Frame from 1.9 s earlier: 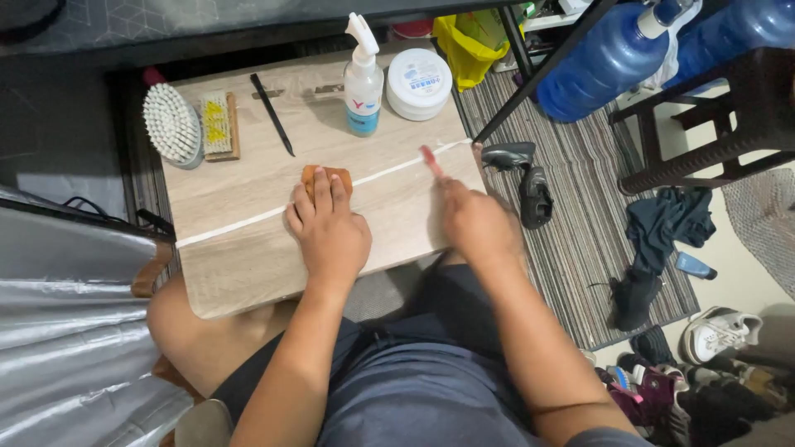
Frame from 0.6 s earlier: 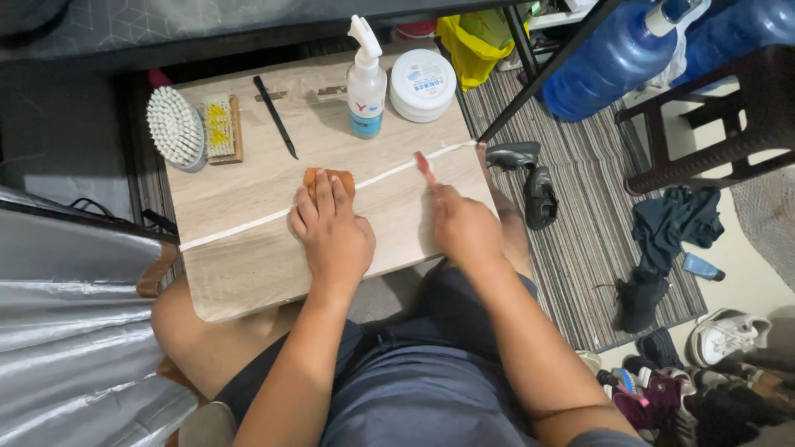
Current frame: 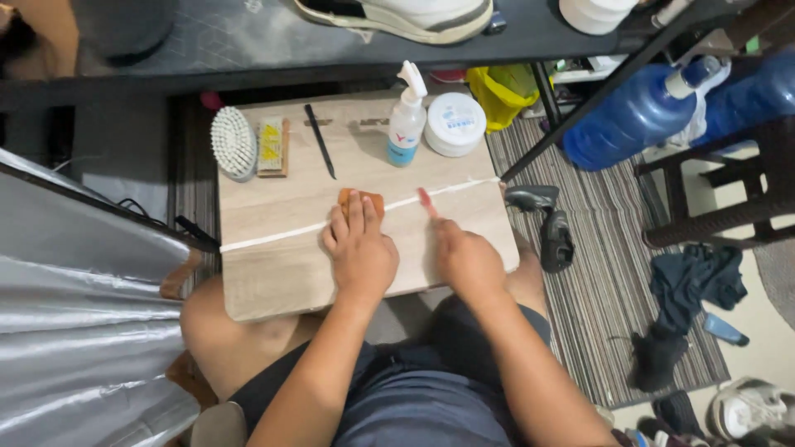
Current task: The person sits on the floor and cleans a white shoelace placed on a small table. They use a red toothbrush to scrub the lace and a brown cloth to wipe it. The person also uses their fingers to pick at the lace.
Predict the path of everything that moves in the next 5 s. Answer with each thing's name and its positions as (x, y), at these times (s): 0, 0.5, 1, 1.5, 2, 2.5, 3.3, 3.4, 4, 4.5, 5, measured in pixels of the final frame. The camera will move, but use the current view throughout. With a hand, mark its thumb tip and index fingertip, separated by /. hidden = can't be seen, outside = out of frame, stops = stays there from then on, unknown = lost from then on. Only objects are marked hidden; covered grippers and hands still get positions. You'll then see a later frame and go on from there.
red toothbrush: (431, 210) (437, 209) (406, 219) (413, 217) (460, 203) (440, 207) (454, 202) (422, 215) (414, 215) (450, 200) (450, 198)
brown cloth: (361, 201) (374, 204) stops
left hand: (381, 238)/(368, 200) (375, 226)/(383, 195) stops
right hand: (443, 237)/(442, 230) (448, 238)/(445, 226) (421, 249)/(420, 238) (427, 244)/(427, 234) (474, 225)/(469, 219) (452, 234)/(448, 227) (467, 232)/(462, 222) (440, 243)/(431, 230) (433, 242)/(428, 232) (464, 226)/(458, 217) (463, 223)/(459, 215)

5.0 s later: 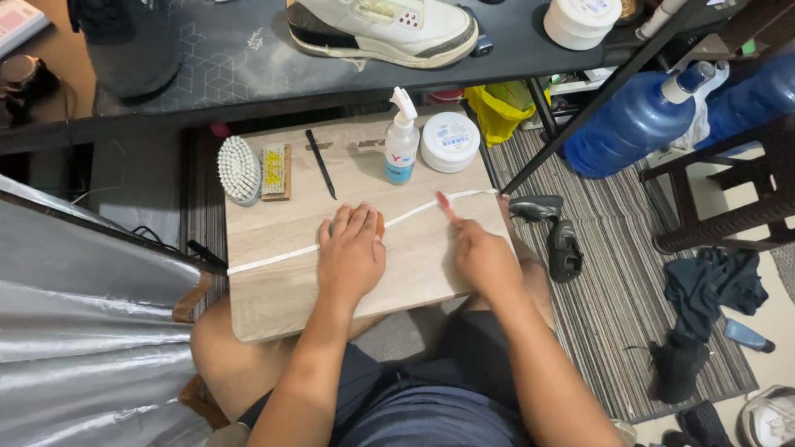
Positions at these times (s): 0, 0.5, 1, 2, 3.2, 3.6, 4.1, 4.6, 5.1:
red toothbrush: (450, 214) (422, 223) (407, 232) (444, 213) (460, 210) (408, 231) (424, 220) (455, 207) (444, 211)
right hand: (463, 238)/(460, 230) (441, 247)/(434, 239) (428, 255)/(419, 247) (457, 236)/(453, 229) (471, 232)/(469, 225) (428, 259)/(424, 245) (440, 246)/(436, 236) (468, 231)/(465, 221) (459, 233)/(456, 225)

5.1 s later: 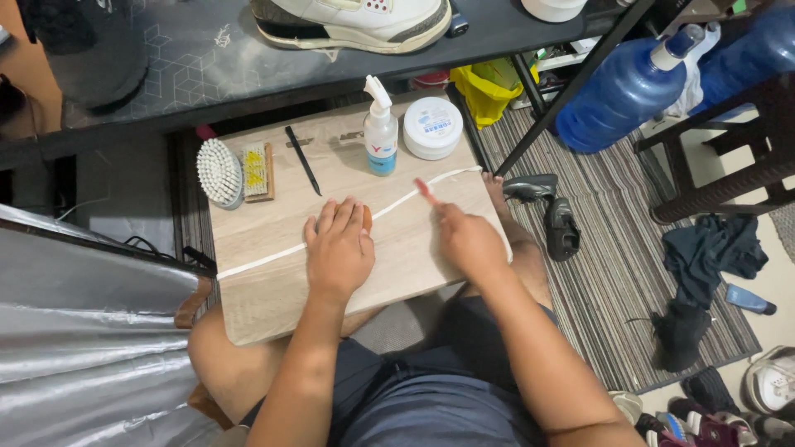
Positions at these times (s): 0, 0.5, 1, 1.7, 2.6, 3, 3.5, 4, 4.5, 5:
red toothbrush: (431, 200) (400, 217) (406, 216) (396, 225) (432, 202) (390, 231) (415, 214) (436, 202) (420, 209) (397, 222)
right hand: (447, 222)/(445, 214) (420, 242)/(414, 233) (428, 241)/(421, 231) (416, 246)/(409, 238) (448, 225)/(444, 218) (412, 254)/(405, 245) (433, 238)/(427, 225) (448, 224)/(446, 218) (436, 231)/(432, 225) (418, 246)/(408, 234)

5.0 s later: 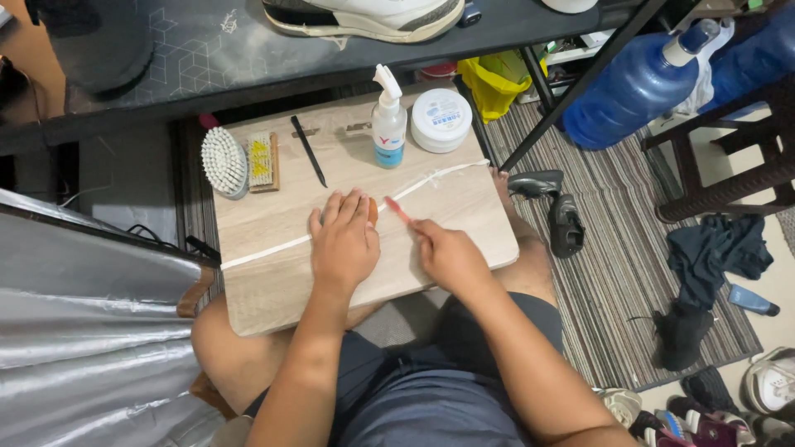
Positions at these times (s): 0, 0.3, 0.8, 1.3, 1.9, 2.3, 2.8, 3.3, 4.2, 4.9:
red toothbrush: (402, 216) (443, 195) (411, 209) (425, 223) (391, 248) (440, 210) (431, 218) (400, 243) (450, 208) (453, 204)
brown cloth: (371, 210) (373, 210) (373, 210) (370, 220) (366, 241) stops
white shoelace: (381, 207) (383, 207) (383, 207) (380, 216) (374, 238) stops
left hand: (368, 226)/(366, 199) (369, 226)/(368, 199) (369, 226)/(368, 199) (369, 238)/(365, 210) (364, 259)/(359, 231) stops
right hand: (423, 240)/(413, 229) (457, 217)/(453, 211) (429, 233)/(422, 225) (439, 247)/(438, 239) (416, 282)/(406, 259) (452, 235)/(450, 226) (448, 243)/(445, 235) (419, 266)/(412, 254) (464, 234)/(464, 227) (466, 230)/(464, 219)

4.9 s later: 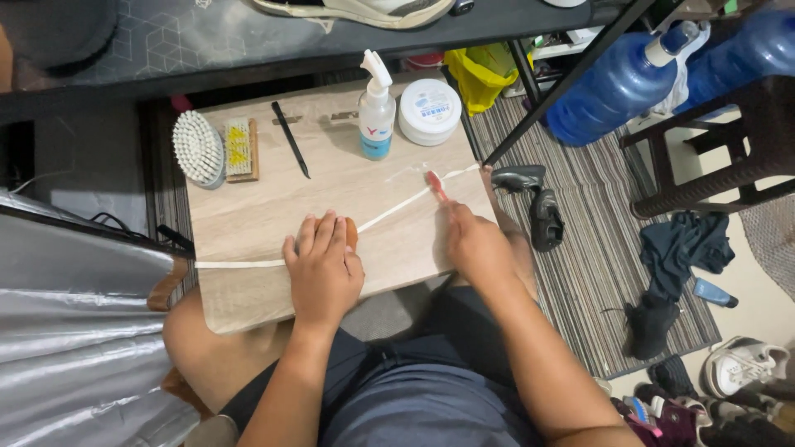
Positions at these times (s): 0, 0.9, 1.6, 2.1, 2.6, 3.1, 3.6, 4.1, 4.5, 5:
red toothbrush: (441, 195) (383, 239) (384, 235) (370, 245) (444, 194) (418, 212) (384, 232) (377, 241) (437, 202) (388, 234)
right hand: (453, 221)/(452, 210) (407, 272)/(401, 249) (407, 264)/(401, 248) (392, 283)/(386, 254) (458, 216)/(446, 183) (432, 241)/(431, 230) (403, 260)/(399, 245) (399, 265)/(393, 252) (452, 231)/(449, 222) (410, 260)/(401, 247)

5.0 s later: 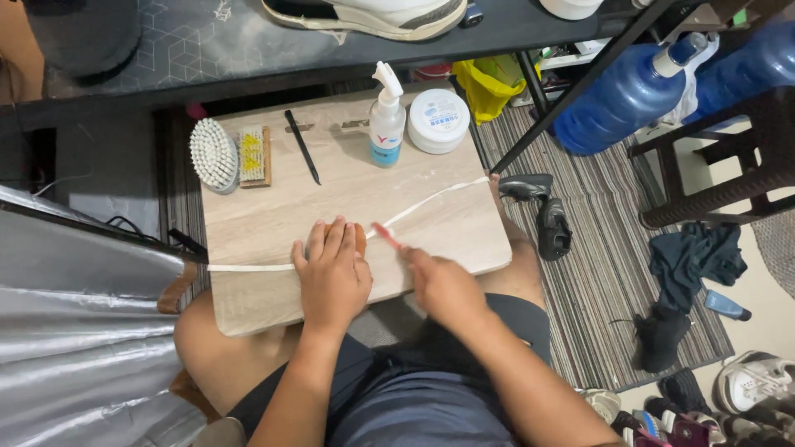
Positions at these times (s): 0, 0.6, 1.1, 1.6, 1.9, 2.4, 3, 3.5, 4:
red toothbrush: (394, 243) (388, 246) (425, 215) (451, 207) (387, 247) (432, 218) (458, 207) (413, 227) (388, 247)
right hand: (415, 269)/(406, 256) (409, 269)/(398, 256) (441, 246)/(438, 234) (461, 234)/(461, 226) (406, 273)/(402, 263) (445, 244)/(444, 231) (467, 233)/(468, 227) (426, 255)/(427, 242) (407, 273)/(403, 262)

